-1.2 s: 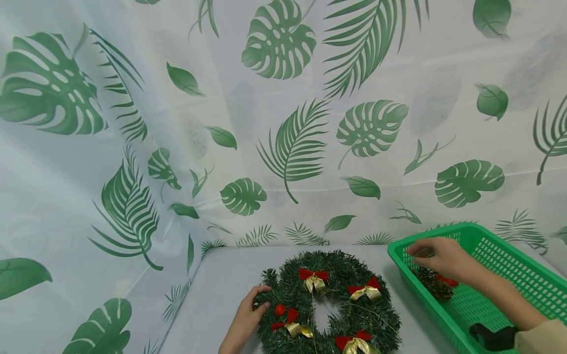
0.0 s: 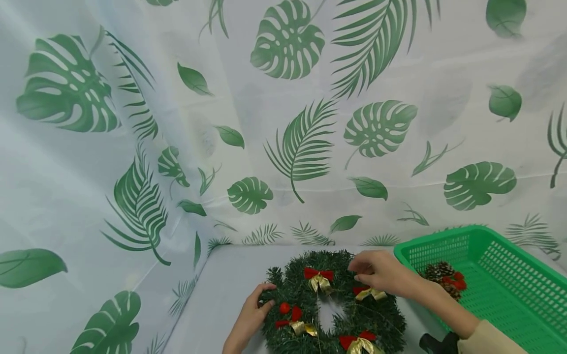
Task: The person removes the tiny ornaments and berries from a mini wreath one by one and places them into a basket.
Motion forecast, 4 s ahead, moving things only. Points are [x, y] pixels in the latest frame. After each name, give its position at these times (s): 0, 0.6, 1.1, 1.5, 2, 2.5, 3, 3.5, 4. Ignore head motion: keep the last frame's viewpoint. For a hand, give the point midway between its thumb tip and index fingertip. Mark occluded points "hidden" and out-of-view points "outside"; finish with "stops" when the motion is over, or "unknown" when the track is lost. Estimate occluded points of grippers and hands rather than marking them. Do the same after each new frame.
small red berry ornament: [285, 309] [285, 309] [285, 309] [283, 308] [283, 308] [284, 307] [296, 302] [312, 295] [341, 284]
right hand: [360, 276] [325, 292] [303, 305] [293, 311] [291, 309] [291, 308] [303, 305] [318, 298] [347, 284]

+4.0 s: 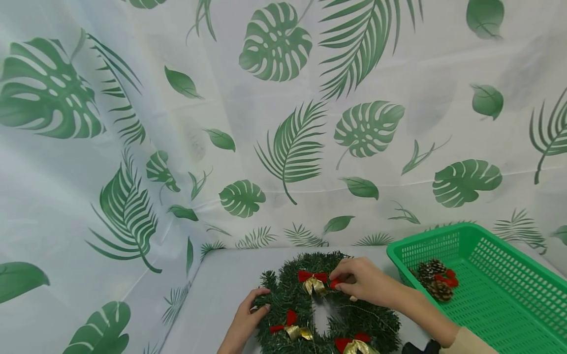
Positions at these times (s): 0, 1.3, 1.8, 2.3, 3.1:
small red berry ornament: [335, 285] [398, 269] [424, 266] [437, 267] hidden
right hand: [341, 285] [403, 270] [429, 265] [444, 267] unknown

